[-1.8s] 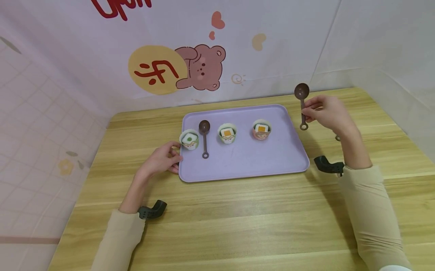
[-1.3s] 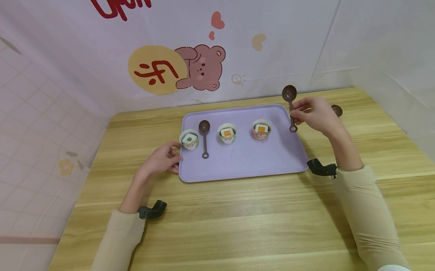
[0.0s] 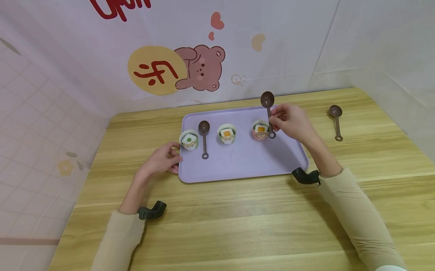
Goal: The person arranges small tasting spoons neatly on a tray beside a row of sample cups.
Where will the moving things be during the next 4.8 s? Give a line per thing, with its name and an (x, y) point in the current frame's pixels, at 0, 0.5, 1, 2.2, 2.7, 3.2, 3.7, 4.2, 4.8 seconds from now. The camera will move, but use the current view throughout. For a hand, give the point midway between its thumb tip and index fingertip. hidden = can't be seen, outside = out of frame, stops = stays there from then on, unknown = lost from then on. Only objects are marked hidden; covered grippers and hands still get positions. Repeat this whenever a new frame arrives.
brown plastic tasting spoon: (269, 114) (260, 118) (253, 121) (243, 128) (241, 132) stops
right hand: (271, 118) (263, 123) (256, 124) (245, 131) (243, 134) (241, 135) (242, 136) stops

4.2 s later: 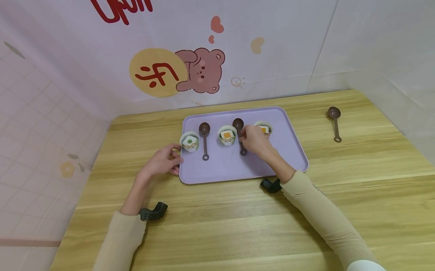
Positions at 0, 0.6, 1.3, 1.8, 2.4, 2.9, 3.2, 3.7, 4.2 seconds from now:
right hand: (242, 137) (243, 139) (243, 133) (241, 129) (245, 125) (252, 119) (256, 116) (266, 111) (275, 106)

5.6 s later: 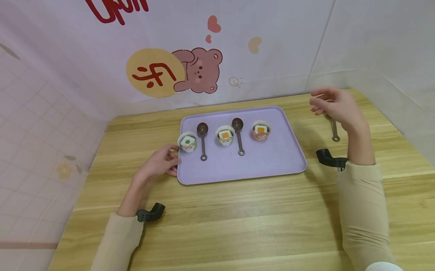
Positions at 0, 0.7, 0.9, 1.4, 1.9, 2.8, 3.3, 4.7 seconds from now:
brown plastic tasting spoon: (334, 123) (334, 123) (334, 123) (334, 123) (334, 123) (334, 124) (333, 123) (326, 114)
right hand: (313, 98) (328, 101) (331, 101) (340, 105) (341, 112) (339, 122) (338, 125) (328, 116)

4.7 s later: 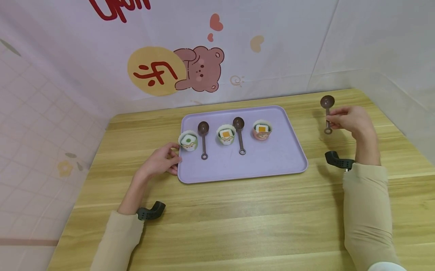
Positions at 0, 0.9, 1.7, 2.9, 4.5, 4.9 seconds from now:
brown plastic tasting spoon: (328, 114) (315, 113) (300, 116) (283, 125) (278, 131) (278, 131)
right hand: (329, 116) (316, 115) (302, 119) (286, 128) (280, 133) (280, 133)

